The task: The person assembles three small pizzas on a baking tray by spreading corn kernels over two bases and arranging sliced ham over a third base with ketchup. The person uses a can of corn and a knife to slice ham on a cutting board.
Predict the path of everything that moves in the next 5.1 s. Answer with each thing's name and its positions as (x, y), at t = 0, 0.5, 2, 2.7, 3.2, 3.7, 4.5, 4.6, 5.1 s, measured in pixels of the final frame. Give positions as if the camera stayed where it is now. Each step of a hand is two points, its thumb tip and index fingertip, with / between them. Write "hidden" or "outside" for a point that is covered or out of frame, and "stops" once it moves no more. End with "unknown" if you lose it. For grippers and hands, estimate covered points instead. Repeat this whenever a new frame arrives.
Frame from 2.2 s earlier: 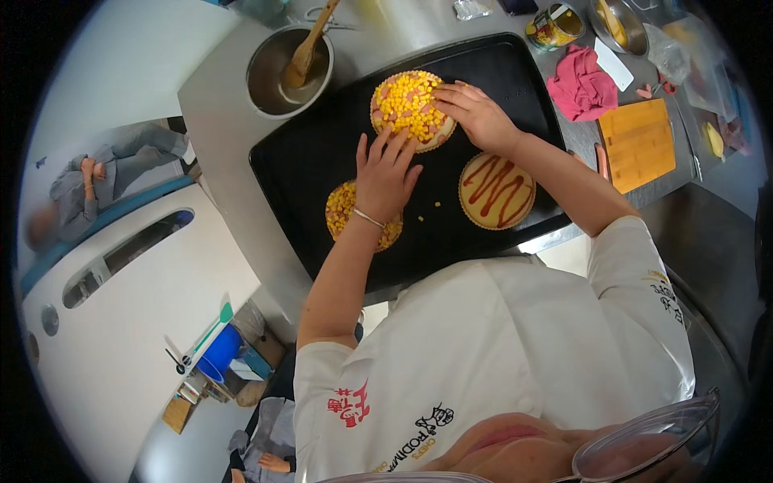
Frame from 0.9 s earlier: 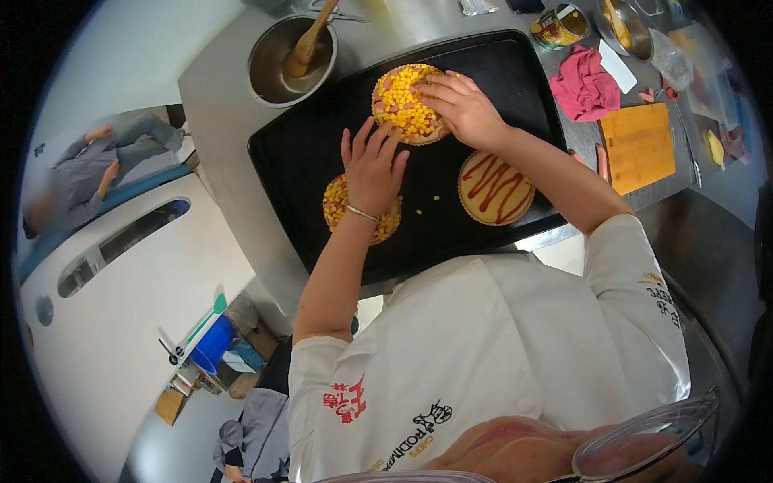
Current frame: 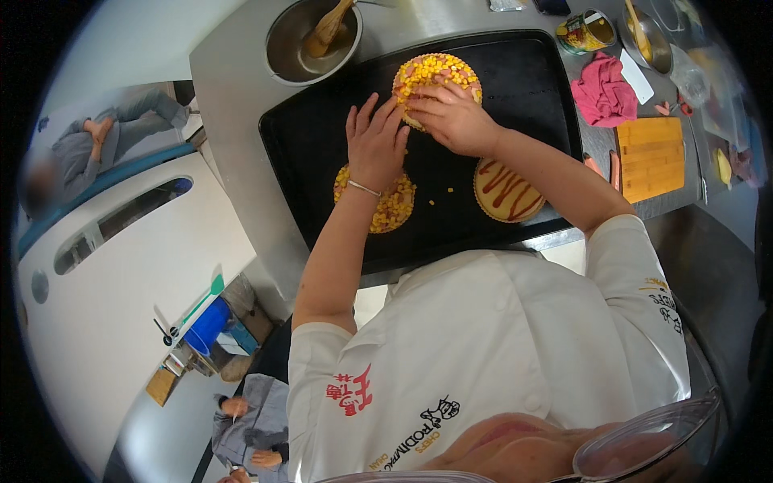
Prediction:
left hand: (405, 128)/(402, 109) (412, 141)/(414, 117) (416, 149)/(417, 122) (417, 151)/(418, 122) (348, 202)/(341, 186) (349, 252)/(339, 240) (368, 238)/(358, 226) stops
right hand: (427, 125)/(412, 110) (451, 148)/(431, 125) (434, 130)/(420, 98) (465, 133)/(455, 96) (435, 180)/(427, 166) (420, 172)/(414, 165) (424, 174)/(421, 168) (414, 182)/(409, 175) (455, 181)/(438, 168)

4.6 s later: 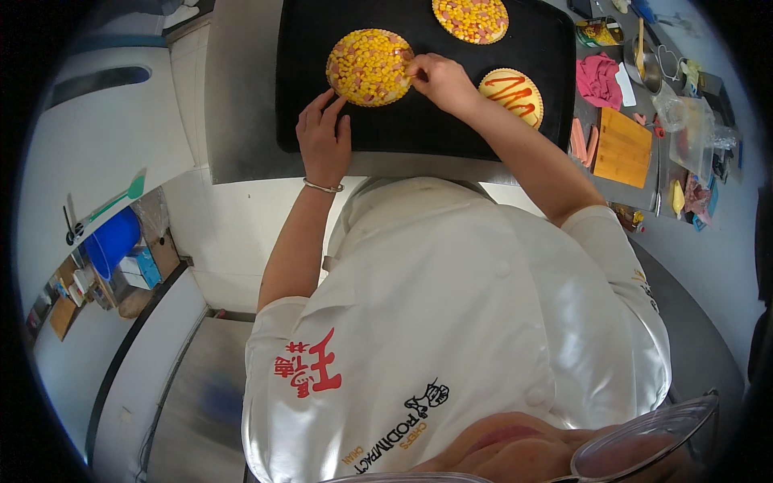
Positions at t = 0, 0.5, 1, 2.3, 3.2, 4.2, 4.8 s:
left hand: (345, 118)/(343, 99) (347, 116)/(345, 97) (350, 115)/(349, 95) (367, 119)/(372, 98) (359, 123)/(365, 102) (377, 128)/(383, 100) (353, 123)/(353, 97)
right hand: (413, 79)/(411, 71) (447, 98)/(436, 80) (404, 92)/(397, 85) (414, 116)/(411, 106) (399, 112)/(399, 103) (415, 105)/(396, 93) (390, 115)/(375, 92)

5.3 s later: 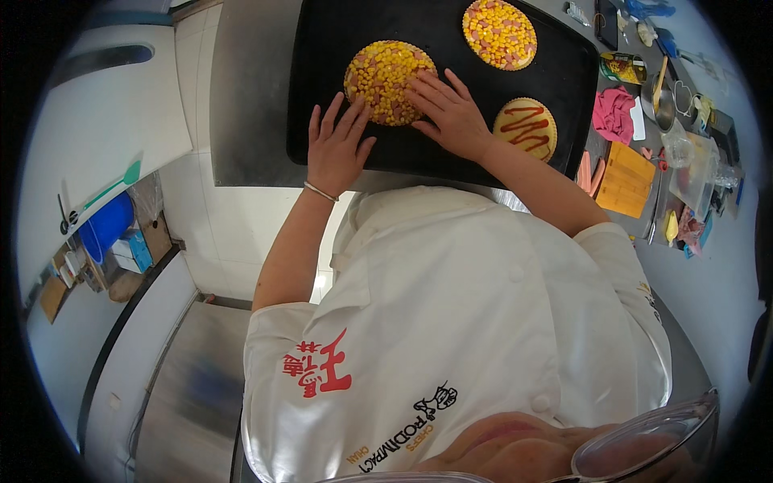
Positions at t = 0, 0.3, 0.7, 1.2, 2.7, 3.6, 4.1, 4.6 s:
left hand: (370, 138)/(369, 109) (367, 133)/(366, 104) (371, 126)/(373, 96) (362, 114)/(362, 85) (364, 125)/(365, 101) (350, 117)/(355, 94) (339, 118)/(351, 96) (361, 118)/(363, 88)
right hand: (416, 122)/(407, 93) (422, 116)/(415, 86) (412, 94)/(406, 63) (405, 89)/(398, 60) (378, 92)/(367, 72) (388, 108)/(376, 90) (375, 112)/(361, 96) (437, 98)/(429, 78)

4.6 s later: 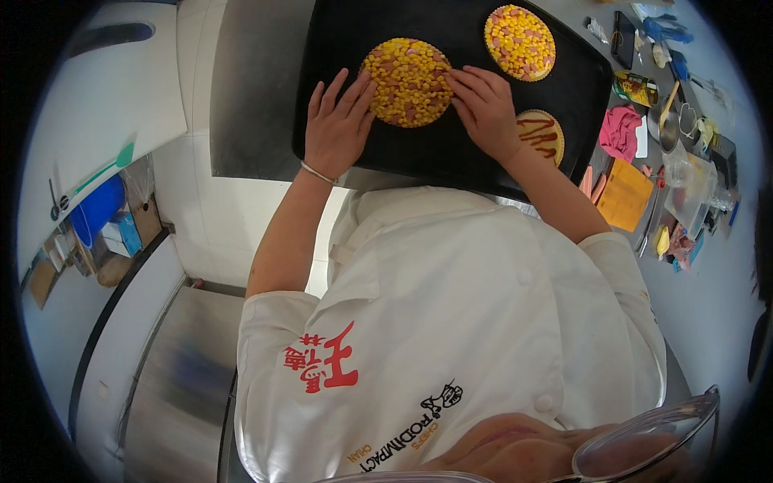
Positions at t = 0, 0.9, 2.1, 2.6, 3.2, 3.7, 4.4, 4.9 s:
left hand: (370, 115)/(375, 85) (405, 149)/(414, 110) (407, 148)/(415, 112) (400, 140)/(406, 102) (378, 124)/(379, 88) (371, 112)/(361, 72) (427, 104)/(432, 62) (435, 107)/(446, 71)
right hand: (451, 102)/(445, 81) (439, 144)/(432, 108) (430, 129)/(427, 93) (418, 101)/(417, 64) (403, 96)/(400, 58) (406, 87)/(403, 50) (478, 128)/(480, 113) (464, 125)/(462, 118)

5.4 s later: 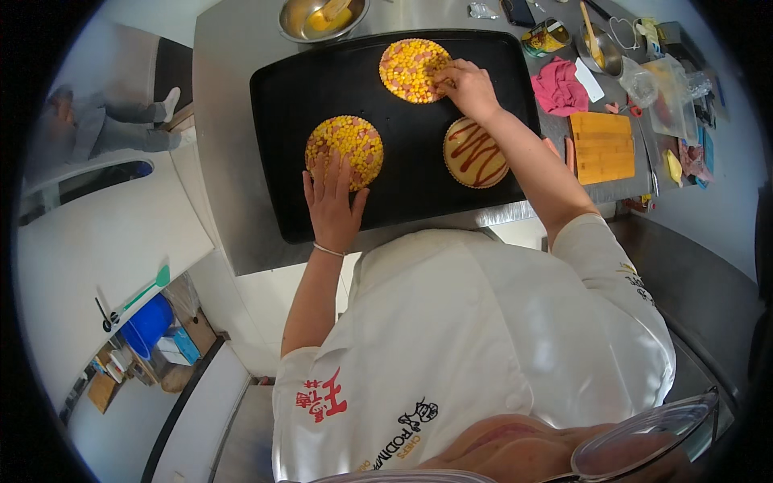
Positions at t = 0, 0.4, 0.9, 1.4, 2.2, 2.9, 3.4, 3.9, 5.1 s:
yellow-labelled corn can: (546, 37) (538, 36) (574, 91) (611, 84) (577, 83) (536, 36) stops
small handful of corn kernels: hidden hidden hidden hidden hidden (578, 92) (525, 77) (422, 86) hidden
left hand: (362, 187)/(348, 160) (401, 186)/(405, 178) (565, 125)/(558, 76) (586, 95)/(602, 64) (552, 105)/(567, 65) (543, 59)/(519, 33) (488, 95)/(473, 63) (410, 118)/(390, 102) (459, 102)/(446, 77)
right hand: (439, 80)/(438, 73) (543, 41)/(546, 30) (589, 109)/(591, 104) (596, 67)/(577, 58) (555, 64)/(541, 63) (578, 83)/(572, 77) (514, 62)/(508, 68) (433, 79)/(422, 83) (442, 50)/(435, 46)

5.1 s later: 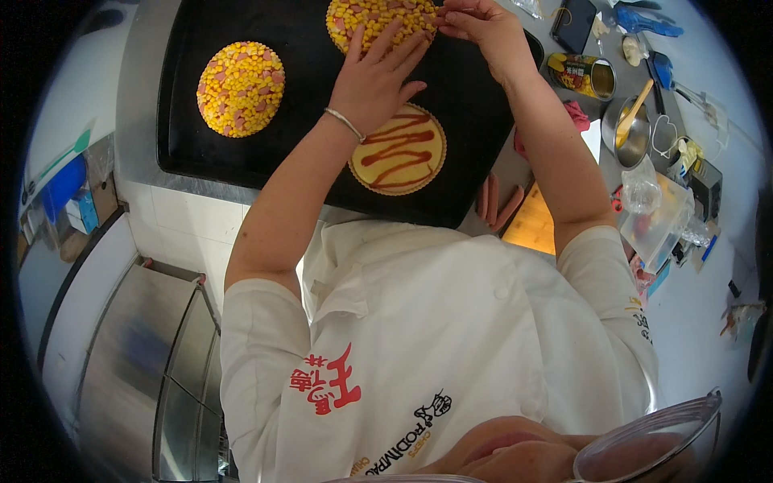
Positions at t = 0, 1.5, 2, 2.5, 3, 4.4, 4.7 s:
left hand: (422, 83)/(427, 47) (347, 61)/(348, 30) (355, 53)/(344, 21) (370, 35)/outside (392, 38)/(395, 1) (366, 93)/(365, 55) (382, 84)/(385, 45)
right hand: (447, 15)/(442, 6) (385, 54)/(371, 28) (381, 20)/outside (413, 33)/(414, 5) (428, 43)/(430, 9) (417, 88)/(417, 55) (408, 78)/(407, 47)

